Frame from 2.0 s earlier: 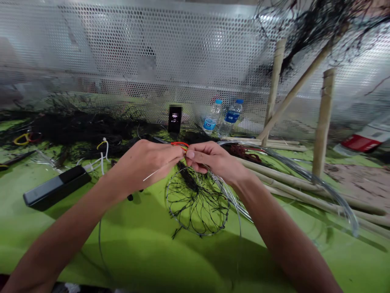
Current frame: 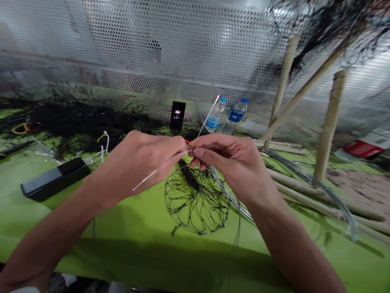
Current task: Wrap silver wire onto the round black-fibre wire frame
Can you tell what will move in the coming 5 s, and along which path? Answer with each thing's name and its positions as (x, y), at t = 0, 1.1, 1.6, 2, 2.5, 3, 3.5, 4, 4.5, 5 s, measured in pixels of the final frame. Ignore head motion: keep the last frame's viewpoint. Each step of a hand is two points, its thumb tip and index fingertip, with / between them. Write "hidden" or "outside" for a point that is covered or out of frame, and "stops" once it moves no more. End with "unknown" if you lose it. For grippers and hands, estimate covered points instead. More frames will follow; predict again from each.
large silver wire hoop: (190, 151) (189, 155) (191, 153) (190, 151) (194, 155) (193, 158) (192, 159) (188, 161) (189, 159) (190, 157)
left hand: (184, 151)/(177, 158) (182, 152)/(175, 163) (182, 153)/(176, 164) (179, 151)/(179, 159) (179, 152)/(175, 161) (181, 154)/(175, 167) (183, 156)/(179, 162) (184, 163)/(186, 166) (186, 159)/(181, 162) (188, 154)/(196, 152)
right hand: (192, 150)/(190, 147) (187, 161)/(200, 169) (191, 156)/(197, 166) (192, 153)/(189, 148) (199, 152)/(194, 155) (193, 158)/(204, 172) (193, 162)/(199, 167) (194, 161)/(207, 176) (193, 161)/(207, 174) (191, 161)/(208, 173)

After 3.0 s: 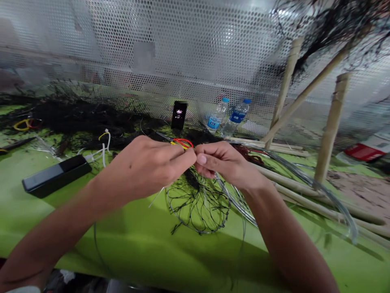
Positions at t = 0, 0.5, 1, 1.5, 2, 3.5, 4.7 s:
large silver wire hoop: (196, 157) (194, 158) (190, 160) (191, 158) (193, 156) (197, 158) (187, 196)
left hand: (183, 153)/(177, 165) (185, 155)/(181, 160) (187, 162)/(188, 165) (188, 158)/(184, 161) (190, 153)/(199, 151) (191, 158)/(188, 162) (178, 202)/(184, 197)
right hand: (196, 156)/(207, 171) (195, 161)/(201, 167) (197, 160)/(209, 175) (196, 160)/(209, 173) (194, 160)/(210, 173) (200, 159)/(201, 166) (188, 201)/(183, 196)

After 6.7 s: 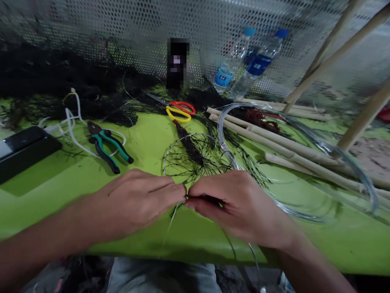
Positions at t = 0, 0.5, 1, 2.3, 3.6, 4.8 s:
large silver wire hoop: (186, 198) (187, 192) (187, 191) (184, 187) (184, 184) (184, 181)
left hand: (173, 197)/(174, 204) (172, 194)/(181, 191) (171, 198)/(182, 189) (175, 195)/(178, 190) (181, 180)/(164, 198) unknown
right hand: (188, 200)/(196, 206) (195, 205)/(190, 197) (189, 195)/(181, 185) (184, 198)/(193, 203) (191, 186)/(197, 196) (186, 185)/(206, 196)

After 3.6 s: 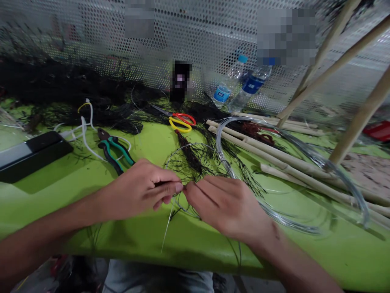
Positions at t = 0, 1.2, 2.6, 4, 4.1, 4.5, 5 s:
right hand: (190, 189)/(195, 200) (185, 190)/(204, 200) (191, 185)/(192, 193) (189, 180)/(190, 188) (191, 182)/(191, 191) (186, 186)/(190, 196) (186, 187)/(191, 198)

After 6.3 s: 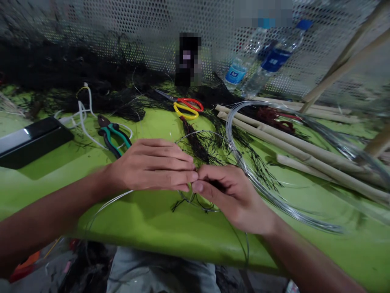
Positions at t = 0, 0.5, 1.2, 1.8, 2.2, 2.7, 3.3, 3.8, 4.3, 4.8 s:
large silver wire hoop: (195, 181) (198, 176) (199, 179) (192, 179) (193, 173) (192, 173) (194, 177) (193, 175) (191, 169) (195, 181)
left hand: (183, 183)/(194, 180) (198, 179)/(197, 180) (186, 180)/(201, 182) (184, 182)/(192, 181) (194, 170)/(187, 172) (189, 173)/(193, 172) (192, 175)/(188, 180) (189, 175)/(187, 177) (188, 168)/(181, 174) (195, 182)/(189, 187)
right hand: (191, 185)/(200, 197) (194, 185)/(203, 193) (200, 180)/(205, 193) (191, 180)/(195, 190) (191, 173)/(191, 184) (191, 176)/(192, 181) (200, 177)/(201, 186) (193, 188)/(190, 172) (194, 174)/(189, 166) (198, 170)/(203, 186)

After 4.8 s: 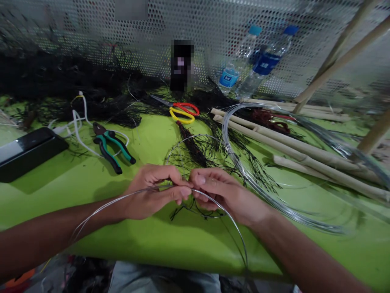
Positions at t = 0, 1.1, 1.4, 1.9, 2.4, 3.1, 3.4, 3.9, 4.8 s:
large silver wire hoop: (191, 189) (190, 185) (188, 179) (190, 187) (191, 192) (191, 190) (191, 190) (190, 186) (188, 183)
left hand: (192, 190)/(186, 195) (188, 187)/(186, 186) (185, 178)/(180, 182) (184, 183)/(181, 184) (192, 196)/(188, 195) (190, 188)/(182, 195) (191, 189)/(187, 191) (184, 185)/(183, 188) (186, 183)/(184, 182)
right hand: (194, 179)/(200, 194) (196, 180)/(184, 201) (189, 186)/(181, 180) (197, 186)/(187, 178) (194, 182)/(204, 212) (185, 191)/(200, 211) (195, 172)/(179, 221) (191, 182)/(189, 195) (206, 163)/(191, 183)

